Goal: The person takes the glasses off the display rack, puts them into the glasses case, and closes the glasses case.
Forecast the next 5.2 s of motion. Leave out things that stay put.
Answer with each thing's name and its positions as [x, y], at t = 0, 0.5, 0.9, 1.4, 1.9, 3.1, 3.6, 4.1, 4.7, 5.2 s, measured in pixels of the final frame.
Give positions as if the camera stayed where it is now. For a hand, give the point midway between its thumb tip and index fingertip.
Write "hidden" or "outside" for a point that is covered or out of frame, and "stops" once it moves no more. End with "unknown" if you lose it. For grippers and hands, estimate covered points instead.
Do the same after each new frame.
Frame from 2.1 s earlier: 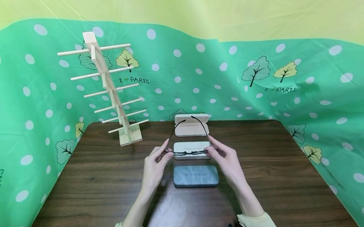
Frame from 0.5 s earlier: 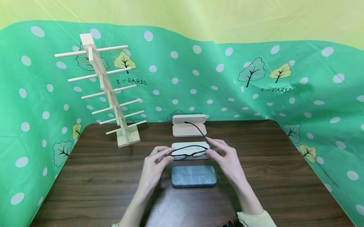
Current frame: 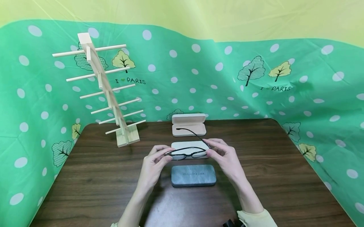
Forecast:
black-framed glasses: [188, 154] [188, 154] [188, 155] [188, 157] [188, 152] [188, 131] [188, 127] stops
left hand: [178, 153] [178, 155] [176, 155] [176, 155] [176, 150] [177, 130] [178, 126] stops
right hand: [210, 146] [210, 149] [210, 151] [210, 152] [209, 148] [208, 128] [207, 124] stops

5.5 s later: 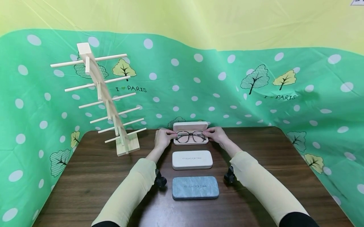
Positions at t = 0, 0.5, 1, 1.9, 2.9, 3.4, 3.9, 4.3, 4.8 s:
left hand: [182, 134] [180, 133] [179, 125] [179, 125] [182, 126] [181, 127] stops
right hand: [209, 133] [210, 132] [213, 124] [209, 126] [209, 127] stops

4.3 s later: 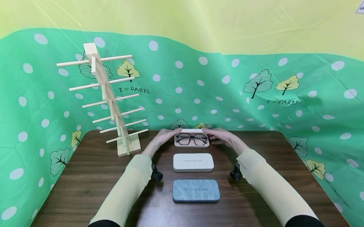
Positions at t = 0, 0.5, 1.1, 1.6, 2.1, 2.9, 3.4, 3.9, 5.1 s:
right hand: [211, 131] [211, 131] [211, 133] [211, 133] [212, 134] [211, 134] [211, 134] [210, 136] [210, 140]

